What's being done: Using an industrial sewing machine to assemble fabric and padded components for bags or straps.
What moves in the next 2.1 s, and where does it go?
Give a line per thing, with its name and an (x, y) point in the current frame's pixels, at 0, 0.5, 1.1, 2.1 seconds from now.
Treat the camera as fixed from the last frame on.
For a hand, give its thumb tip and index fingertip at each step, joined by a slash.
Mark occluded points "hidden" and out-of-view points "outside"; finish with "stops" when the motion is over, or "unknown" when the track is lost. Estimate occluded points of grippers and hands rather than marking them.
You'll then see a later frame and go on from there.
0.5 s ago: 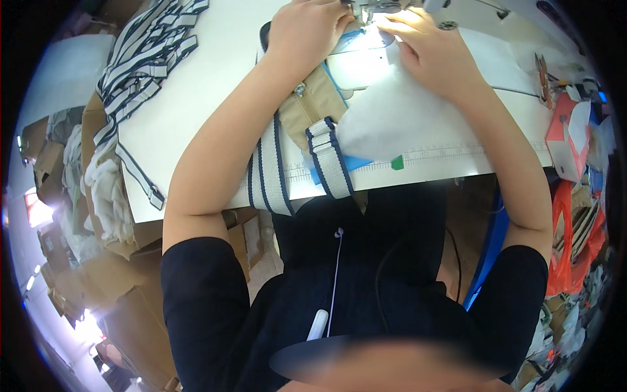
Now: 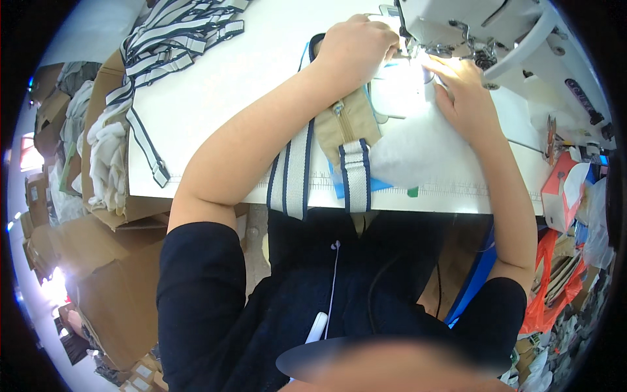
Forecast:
beige and blue zippered bag with striped strap and white lining: (353, 116) (344, 123) (344, 122) (385, 85)
left hand: (390, 52)/(388, 45) (379, 60)/(379, 56) (382, 57)/(379, 49) (328, 155)/(346, 118)
right hand: (441, 87)/(427, 64) (436, 91)/(423, 78) (410, 147)/(412, 100) (454, 120)/(477, 121)

